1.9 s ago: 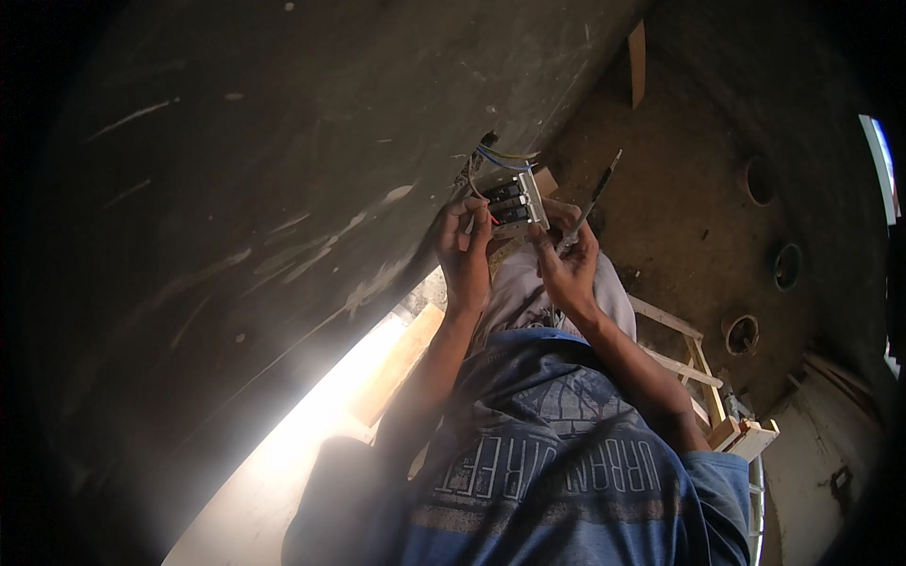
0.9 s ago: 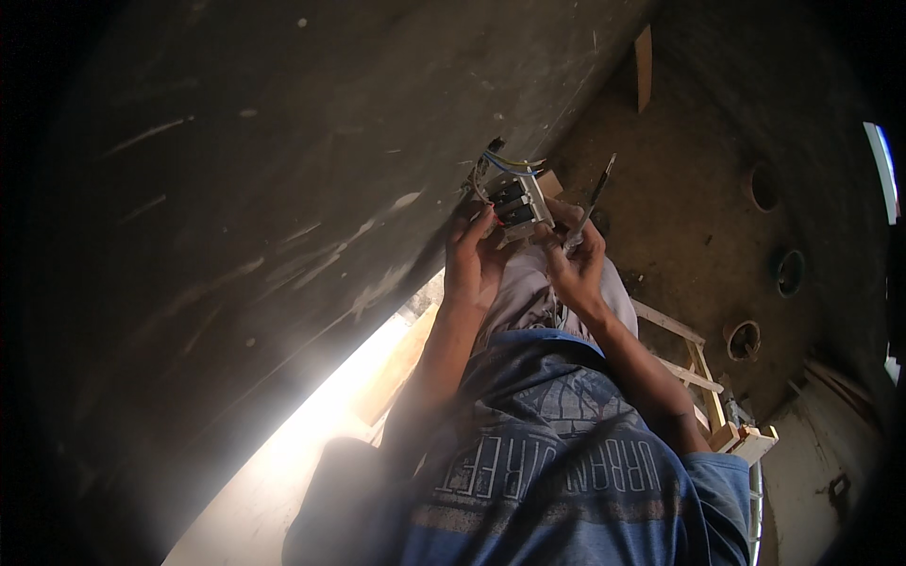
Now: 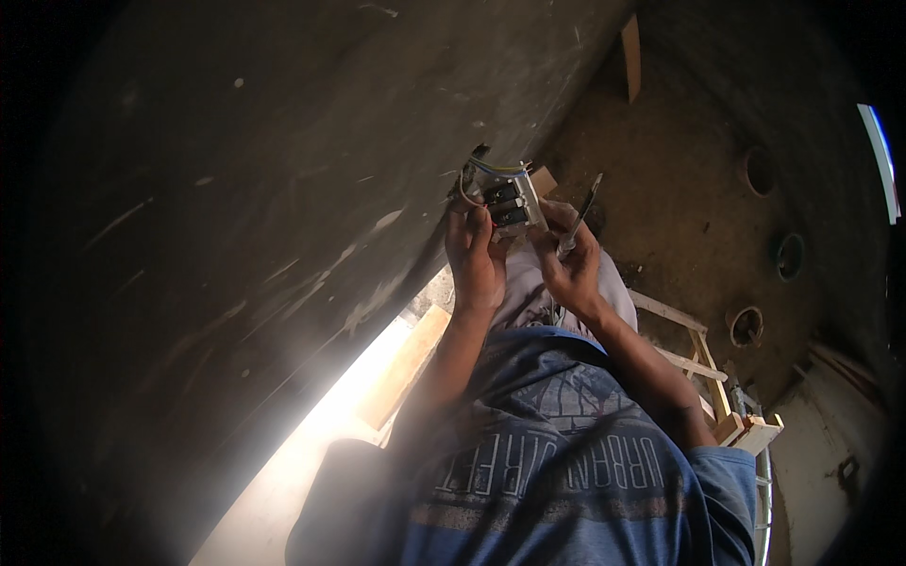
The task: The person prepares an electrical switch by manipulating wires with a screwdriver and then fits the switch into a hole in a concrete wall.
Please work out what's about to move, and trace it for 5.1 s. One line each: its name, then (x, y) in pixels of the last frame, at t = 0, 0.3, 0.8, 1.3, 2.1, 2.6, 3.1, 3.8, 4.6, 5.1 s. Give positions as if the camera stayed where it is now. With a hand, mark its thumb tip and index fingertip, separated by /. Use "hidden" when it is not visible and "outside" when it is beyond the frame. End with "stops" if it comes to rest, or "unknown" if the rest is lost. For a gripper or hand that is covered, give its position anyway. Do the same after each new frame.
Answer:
white electrical switch with wires: (511, 202) (511, 199) (514, 197) (532, 183) (527, 175) stops
clear-handled screwdriver: (580, 216) (579, 213) (575, 199) (486, 221) (500, 210) (500, 193) (484, 217) (545, 194) (541, 164) (576, 158)
left hand: (483, 212)/(476, 189) (486, 207)/(478, 179) (486, 208)/(479, 191) (481, 204)/(491, 189) (481, 180)/(502, 166) (482, 176)/(502, 162) (486, 173)/(511, 160) (490, 168)/(504, 154) (492, 162)/(511, 155) (488, 164)/(509, 146)
right hand: (535, 231)/(537, 206) (536, 226)/(539, 198) (543, 220)/(549, 194) (510, 239)/(509, 201) (513, 226)/(514, 196) (524, 217)/(518, 195) (513, 222)/(510, 194) (520, 208)/(524, 191) (518, 202)/(536, 182) (506, 196)/(548, 159)

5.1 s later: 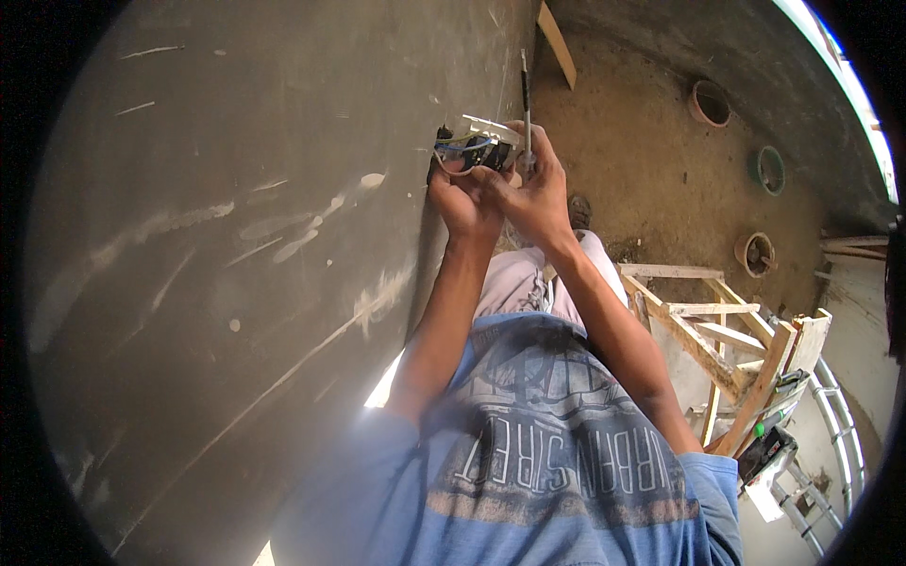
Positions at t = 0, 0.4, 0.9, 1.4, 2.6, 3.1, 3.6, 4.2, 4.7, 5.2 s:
white electrical switch with wires: (488, 146) (490, 147) (494, 158) (491, 163) (488, 177) stops
left hand: (454, 155)/(468, 135) (455, 159)/(471, 137) (444, 183)/(469, 158) (444, 184)/(475, 152) (456, 191)/(454, 174) (456, 190)/(454, 174) (456, 190)/(455, 174) (459, 191)/(461, 181) (458, 195)/(459, 190) (457, 185)/(459, 182)
right hand: (478, 172)/(504, 128) (485, 177)/(506, 128) (482, 180)/(505, 139) (487, 183)/(509, 142) (579, 104)/(565, 98) (572, 100)/(562, 93) (560, 72)/(526, 59) (555, 74)/(517, 57) (557, 74)/(513, 57) (573, 87)/(539, 81)

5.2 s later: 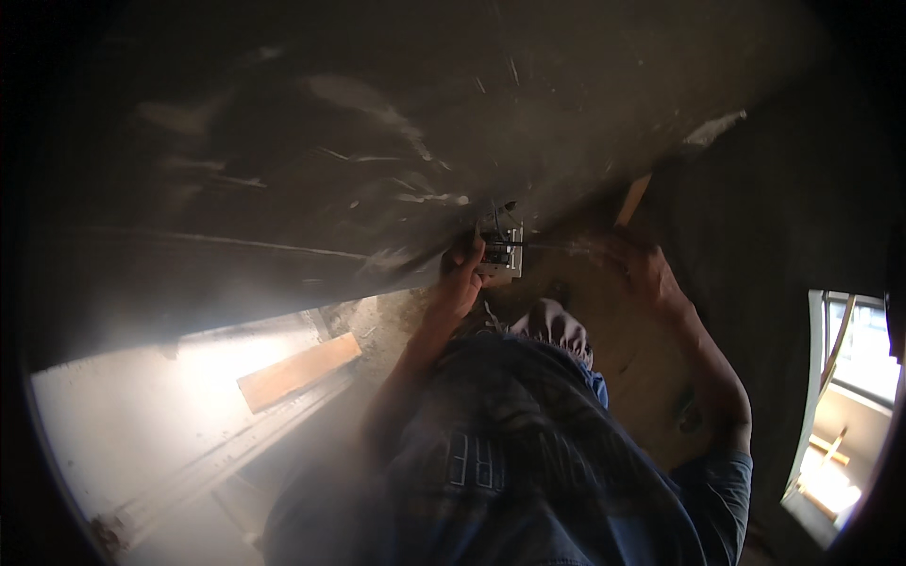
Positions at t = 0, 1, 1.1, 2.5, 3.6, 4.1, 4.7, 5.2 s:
white electrical switch with wires: (501, 252) (503, 249) (503, 249) (504, 246) (506, 244) (512, 237) (491, 253) (500, 252)
clear-handled screwdriver: (566, 248) (554, 239) (555, 241) (549, 243) (550, 243) (596, 223) (552, 275) (560, 272)
left hand: (477, 240)/(479, 239) (474, 240)/(479, 231) (472, 240)/(479, 231) (473, 235)/(491, 229) (475, 232)/(493, 228) (487, 240)/(503, 233) (469, 250)/(483, 240) (477, 249)/(490, 236)
right hand: (601, 260)/(587, 239) (586, 248)/(560, 227) (589, 250)/(561, 229) (580, 249)/(554, 233) (581, 250)/(557, 239) (594, 258)/(593, 252) (584, 292)/(572, 278) (590, 285)/(579, 266)

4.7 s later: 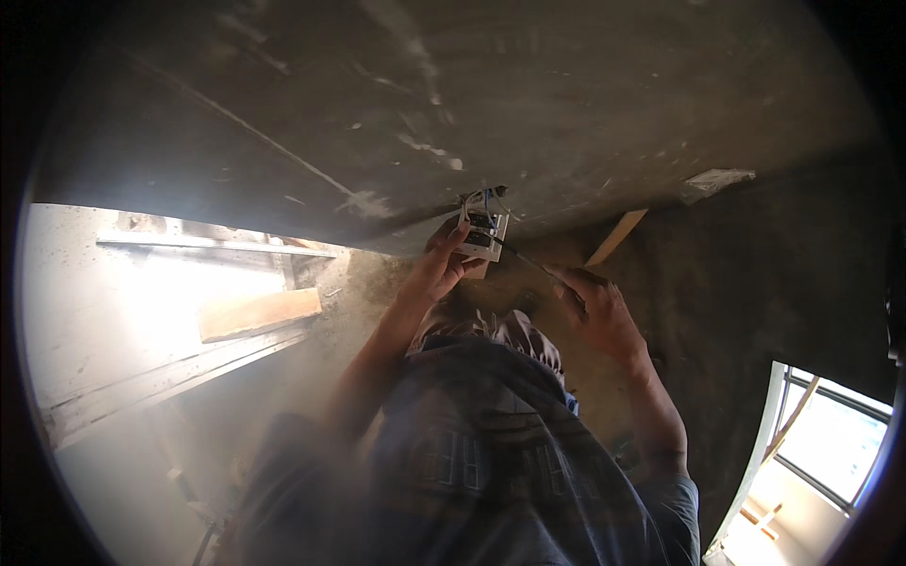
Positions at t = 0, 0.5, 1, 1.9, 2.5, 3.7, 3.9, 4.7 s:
clear-handled screwdriver: (538, 267) (547, 266) (552, 250) (549, 248) (568, 252) (574, 251) (570, 248) (580, 245)
left hand: (463, 224)/(478, 219) (471, 225)/(486, 218) (472, 225)/(483, 214) (478, 223)/(489, 214) (481, 226)/(488, 219) (484, 227)/(494, 215) stops
right hand: (564, 291)/(556, 275) (573, 285)/(567, 265) (579, 263)/(567, 244) (585, 268)/(567, 240) (606, 254)/(607, 255) (616, 253)/(614, 256) (611, 251)/(610, 251) (609, 260)/(613, 244)

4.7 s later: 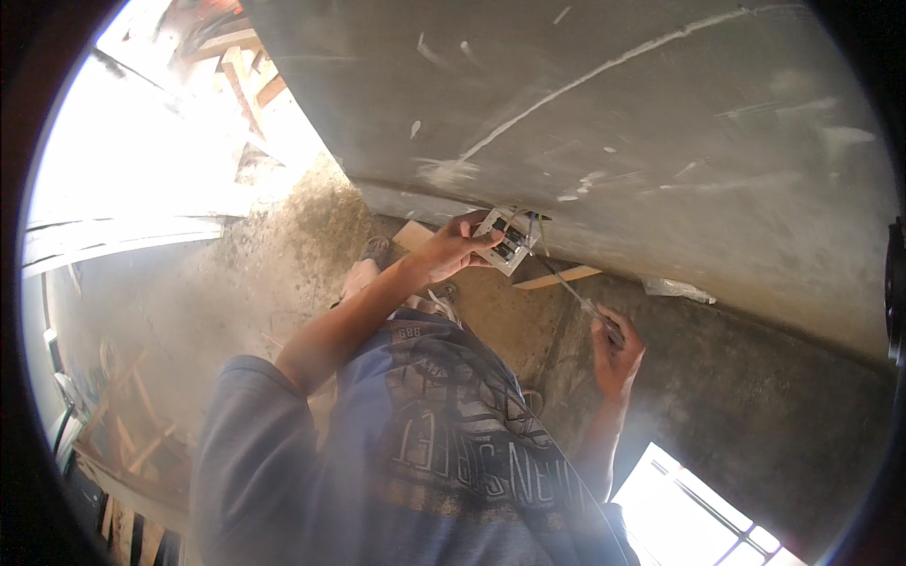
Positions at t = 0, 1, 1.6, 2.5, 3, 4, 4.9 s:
clear-handled screwdriver: (575, 294) (565, 287) (568, 287) (569, 282) (568, 287) (569, 287) (617, 330)
right hand: (596, 320)/(601, 307) (594, 306)/(583, 305) (598, 308)/(585, 307) (598, 303)/(593, 299) (604, 309)/(596, 306) (603, 309)/(596, 308) (640, 322)/(632, 319)

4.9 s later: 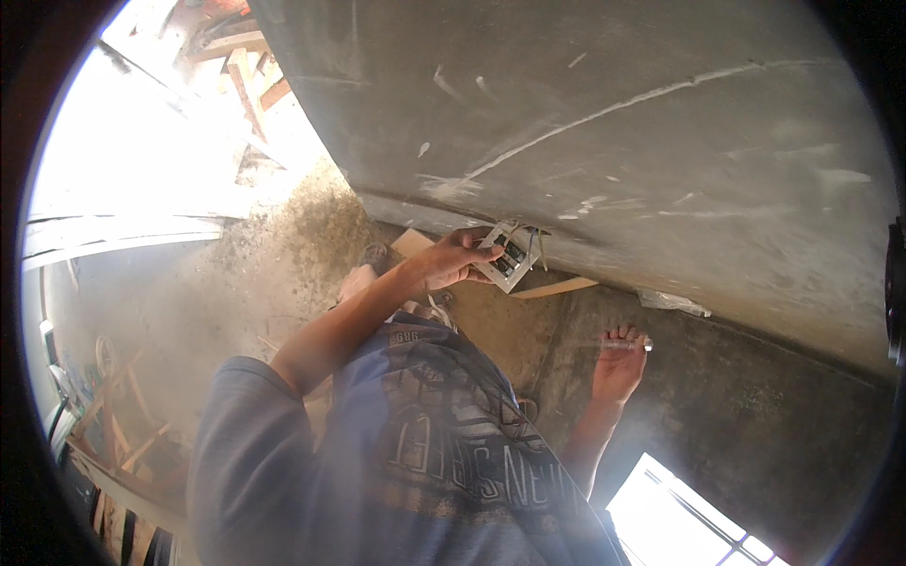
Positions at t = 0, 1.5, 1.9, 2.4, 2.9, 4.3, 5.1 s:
white electrical switch with wires: (507, 258) (485, 256) (480, 251) (479, 252) (481, 254) (489, 264) (498, 271)
clear-handled screwdriver: (612, 344) (537, 288) (532, 254) (529, 249) (527, 250) (526, 261) (489, 330)
left hand: (500, 249)/(506, 240) (479, 233)/(494, 235) (479, 227)/(488, 230) (481, 232)/(488, 237) (480, 230)/(490, 235) (486, 242)/(494, 243) (487, 241)/(488, 260)
right hand: (634, 336)/(626, 333) (511, 253)/(513, 241) (510, 246)/(519, 224) (507, 243)/(516, 229) (513, 244)/(518, 231) (516, 248)/(517, 238) (505, 275)/(491, 266)

